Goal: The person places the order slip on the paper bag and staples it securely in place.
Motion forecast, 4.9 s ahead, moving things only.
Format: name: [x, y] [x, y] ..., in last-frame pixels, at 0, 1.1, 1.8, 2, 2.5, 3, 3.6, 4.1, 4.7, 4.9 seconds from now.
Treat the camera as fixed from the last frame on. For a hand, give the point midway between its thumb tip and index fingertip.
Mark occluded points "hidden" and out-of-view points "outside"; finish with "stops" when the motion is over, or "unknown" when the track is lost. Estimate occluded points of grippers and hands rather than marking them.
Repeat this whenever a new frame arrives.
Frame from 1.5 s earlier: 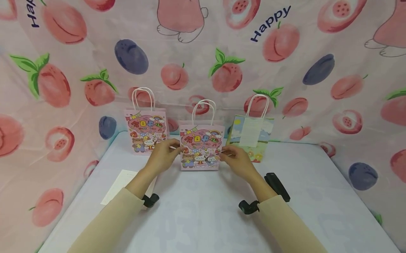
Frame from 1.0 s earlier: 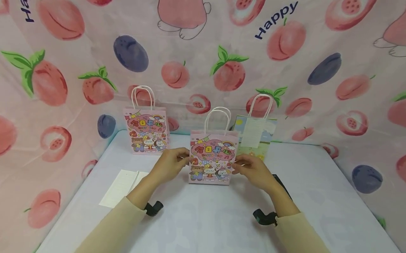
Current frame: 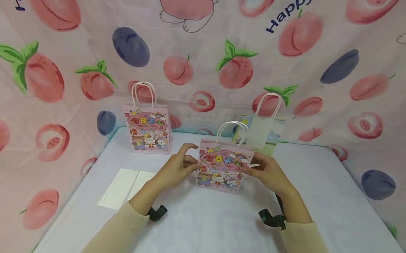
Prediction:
white order slip: [140, 184] [140, 184] [144, 194] [144, 193] [158, 197] [193, 182] [220, 166] [232, 168] [230, 170] [228, 170]
left hand: [200, 156] [200, 161] [152, 182] [153, 181] [162, 178] [190, 166] [215, 143] [226, 147] [218, 153] [218, 162]
right hand: [241, 162] [240, 161] [240, 162] [240, 163] [241, 163] [240, 163] [240, 164] [237, 161] [233, 159] [233, 159]

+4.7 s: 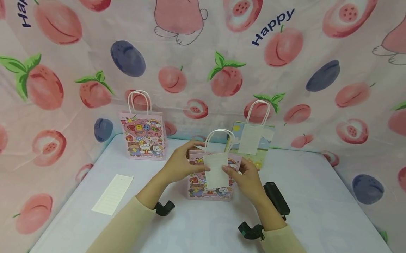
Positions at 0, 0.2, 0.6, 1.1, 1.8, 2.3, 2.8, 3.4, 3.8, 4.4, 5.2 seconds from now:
black stapler: [277, 199] [277, 199] [277, 199] [277, 199] [277, 199] [269, 197] [266, 198] [257, 174] [248, 154] [217, 139] [209, 145]
left hand: [210, 157] [210, 165] stops
right hand: [225, 163] [225, 163] [224, 163] [240, 161] [275, 185] [277, 194] [270, 193] [267, 173] [265, 156] [243, 149] [230, 150]

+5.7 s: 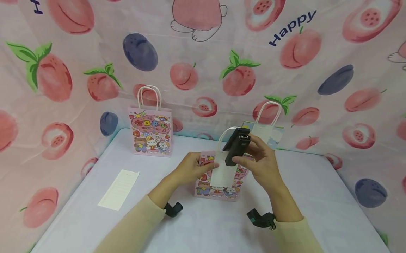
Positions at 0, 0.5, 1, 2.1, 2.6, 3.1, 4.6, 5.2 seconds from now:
black stapler: [237, 146] [234, 145] [233, 147] [233, 146] [232, 146] [231, 146] [250, 149] [272, 149]
right hand: [238, 146] [235, 146] [233, 150] [232, 151] [227, 155] [226, 156] [242, 154] [266, 151]

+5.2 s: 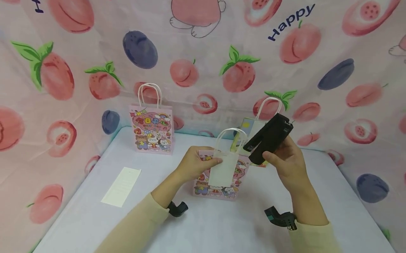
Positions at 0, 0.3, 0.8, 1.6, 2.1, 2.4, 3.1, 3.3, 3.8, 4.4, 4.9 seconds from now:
pink cartoon paper bag: [220, 175] [221, 175] [220, 175] [221, 176] [220, 176] [221, 176] [220, 176] [220, 176] [220, 176] [219, 175] [211, 162]
white order slip: [223, 169] [224, 169] [224, 169] [223, 169] [223, 169] [223, 169] [222, 169] [222, 169] [222, 169] [221, 169] [213, 154]
black stapler: [269, 138] [274, 149] [279, 166] [276, 188] [277, 198] [277, 200] [277, 201] [277, 203] [281, 203] stops
left hand: [224, 158] [224, 159] [224, 158] [222, 160] [219, 160] [218, 159] [204, 161] [198, 166] [197, 178] [199, 176] [196, 163]
right hand: [264, 142] [275, 146] [274, 161] [274, 184] [275, 192] [276, 193] [275, 195] [275, 196] [261, 184] [234, 183] [225, 169]

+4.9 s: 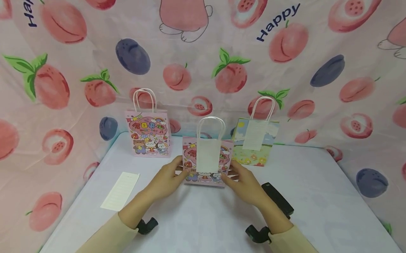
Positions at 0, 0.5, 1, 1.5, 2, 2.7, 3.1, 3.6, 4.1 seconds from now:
pink cartoon paper bag: [207, 163] [204, 145] [205, 140] [205, 137] [205, 137] [209, 134] stops
white order slip: [208, 155] [205, 138] [206, 133] [206, 130] stops
left hand: [192, 165] [190, 144] [191, 137] [196, 136] [190, 138] [174, 151] [142, 143] [135, 137] [134, 136]
right hand: [221, 169] [219, 149] [218, 142] [218, 140] [219, 141] [198, 139] [176, 141] [165, 142] [168, 142]

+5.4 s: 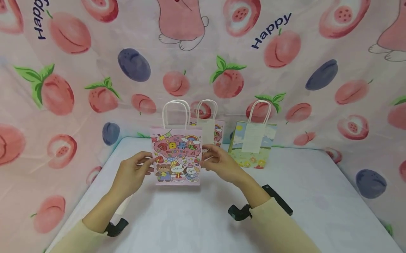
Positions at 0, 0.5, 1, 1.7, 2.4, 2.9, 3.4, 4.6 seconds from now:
pink cartoon paper bag: [177, 157] [205, 163] [218, 172] [219, 180] stops
left hand: [156, 159] [182, 163] [195, 167] [199, 171] [198, 164] [199, 166] [182, 170] [126, 184]
right hand: [202, 154] [223, 160] [234, 169] [234, 177] [234, 178] [236, 168] stops

